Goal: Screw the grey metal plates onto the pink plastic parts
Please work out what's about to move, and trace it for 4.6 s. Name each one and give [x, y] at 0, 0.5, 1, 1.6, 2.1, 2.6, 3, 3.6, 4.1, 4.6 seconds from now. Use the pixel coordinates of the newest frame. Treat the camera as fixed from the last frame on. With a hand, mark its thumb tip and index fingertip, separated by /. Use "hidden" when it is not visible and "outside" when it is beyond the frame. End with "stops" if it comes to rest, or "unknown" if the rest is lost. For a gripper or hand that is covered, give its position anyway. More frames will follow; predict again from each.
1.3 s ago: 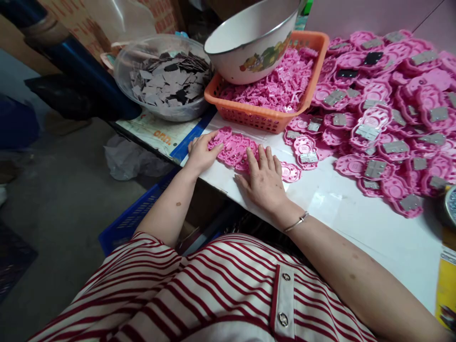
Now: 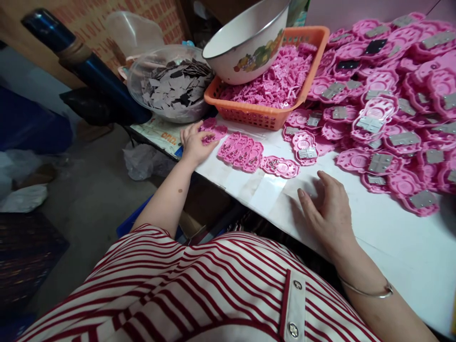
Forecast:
pink plastic part: hidden hidden hidden [228, 143] [230, 139] [232, 144] [234, 149] [230, 152] stops
pink plastic part: hidden hidden hidden hidden hidden [232, 152] [251, 157] [249, 152] stops
pink plastic part: hidden hidden hidden [251, 149] [265, 158] [249, 165] [266, 164] [262, 167] stops
pink plastic part: [279, 167] [279, 167] [279, 167] [279, 167] [279, 167] [279, 167] [282, 168] [307, 173] [290, 185] [280, 177]
left hand: [217, 142]/[213, 136] [231, 145]/[231, 140] [227, 143]/[223, 138] [223, 143]/[220, 140] [223, 144]/[220, 143] [230, 152]/[225, 141] [249, 170]/[245, 149] [260, 163]/[249, 148] [264, 187]/[264, 173] [230, 167]/[229, 157]
right hand: [298, 194]/[316, 170] [254, 184]/[255, 164] [251, 177]/[253, 165] [240, 171]/[242, 169] [225, 166]/[225, 156] [242, 173]/[244, 155] [270, 185]/[280, 164] [259, 185]/[269, 175] [286, 198]/[283, 185] [278, 196]/[278, 174]

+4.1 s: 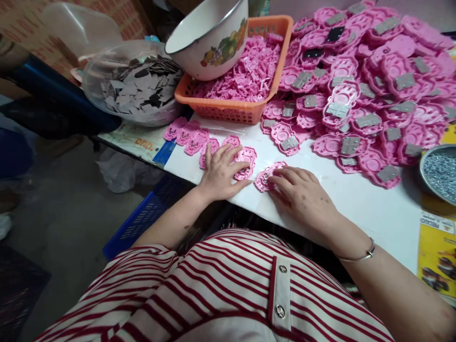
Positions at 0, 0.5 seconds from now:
pink plastic part: [271, 177] [260, 170]
left hand: [250, 181]/[248, 167] [214, 165]/[212, 155]
right hand: [271, 189]/[268, 176] [264, 187]/[261, 166]

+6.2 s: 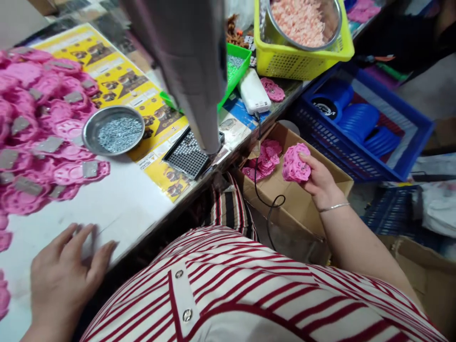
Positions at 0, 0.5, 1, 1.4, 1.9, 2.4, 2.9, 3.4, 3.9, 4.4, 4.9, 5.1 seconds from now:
second stack of pink plastic parts: [296, 163] [137, 225] [30, 227] [39, 220] [75, 204] [88, 197] [66, 208] [75, 202] [93, 182] [86, 183] stops
pink plastic part: hidden hidden hidden hidden hidden hidden [41, 234] [29, 242] [16, 251] [3, 260] outside [0, 255]
pink plastic part: hidden hidden hidden hidden hidden hidden hidden hidden [66, 222] [59, 226] [44, 230] [52, 227]
pink plastic part: hidden hidden hidden hidden hidden hidden hidden hidden [34, 229] [12, 230] [16, 221] [16, 221]
left hand: [112, 242]/[91, 220] [81, 236]/[64, 216] [78, 233]/outside [82, 226]/outside [96, 224]/[43, 194] [113, 221]/[64, 186] [97, 235]/[52, 202] [100, 230]/[64, 191] [85, 238]/[47, 203] [74, 252]/[23, 215] [58, 254]/outside [56, 255]/[3, 230]
right hand: [297, 153]/[294, 150] [116, 214]/[139, 194] unknown

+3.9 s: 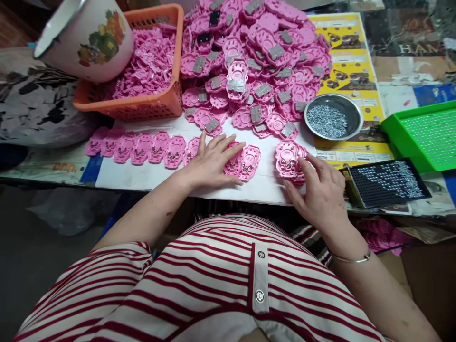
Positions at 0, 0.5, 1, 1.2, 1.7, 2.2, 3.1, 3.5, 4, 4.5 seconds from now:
second stack of pink plastic parts: [291, 161] [292, 161] [292, 161] [292, 161] [291, 162] [292, 165] [311, 168] [317, 168] [317, 172] [319, 172]
pink plastic part: [220, 160] [213, 160] [212, 154] [211, 154] [213, 156] stops
pink plastic part: [233, 160] [228, 158] [229, 157] [232, 159] [232, 159] [246, 162] stops
pink plastic part: [249, 162] [251, 158] [263, 159] stops
pink plastic part: hidden hidden hidden hidden hidden hidden [270, 168] [257, 169] hidden hidden
left hand: [243, 184]/[243, 144] [230, 184]/[230, 141] [221, 176]/[218, 136] [220, 176]/[216, 140] [239, 177]/[240, 144] [292, 190]/[300, 138] [288, 192]/[296, 149] [272, 195]/[281, 152] [316, 187]/[333, 150] [320, 185]/[333, 145]
right hand: [284, 183]/[297, 159] [251, 183]/[247, 169] [234, 184]/[232, 168] [236, 186]/[238, 172] [287, 179]/[301, 154] [280, 186]/[316, 149] [298, 182]/[325, 166] [284, 191]/[312, 170] [311, 189]/[335, 168] [317, 188]/[336, 167]

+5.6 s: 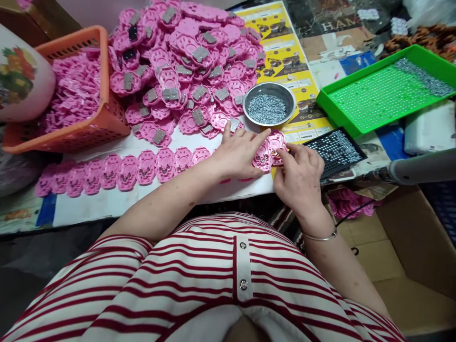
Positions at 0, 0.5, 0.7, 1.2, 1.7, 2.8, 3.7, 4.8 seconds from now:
pink plastic part: [261, 161] [261, 161] [261, 161] [261, 161] [239, 168] [244, 165] stops
pink plastic part: hidden hidden hidden [230, 128] [237, 136] [165, 132] [183, 131] [214, 130]
left hand: [265, 170]/[269, 129] [266, 173]/[273, 134] [265, 172]/[272, 133] [239, 146]/[232, 89] [236, 155]/[248, 104] [175, 152]/[147, 96] [189, 147]/[181, 102] [222, 141]/[216, 111]
right hand: [277, 165]/[275, 150] [277, 160]/[280, 153] [277, 160]/[281, 153] [264, 171]/[269, 154] [239, 191]/[242, 169] [216, 108]/[211, 89] [181, 106]/[164, 87] [272, 154]/[280, 135]

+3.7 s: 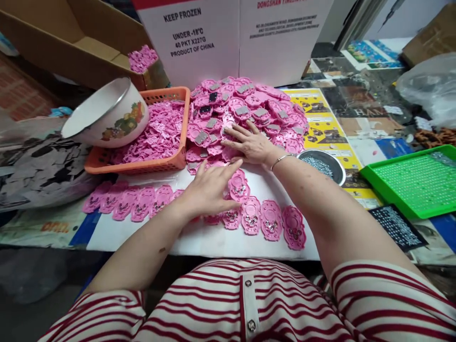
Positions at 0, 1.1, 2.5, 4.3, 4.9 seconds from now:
pink plastic part: [239, 186] [261, 185] [259, 175] stops
pink plastic part: hidden [311, 202] [295, 214] stops
left hand: [241, 202]/[242, 162] [268, 198]/[264, 169] [252, 239]/[239, 210] unknown
right hand: [233, 159]/[222, 142] [318, 222]/[324, 204] [344, 256]/[343, 248] [217, 201]/[219, 191] [210, 198]/[209, 190]

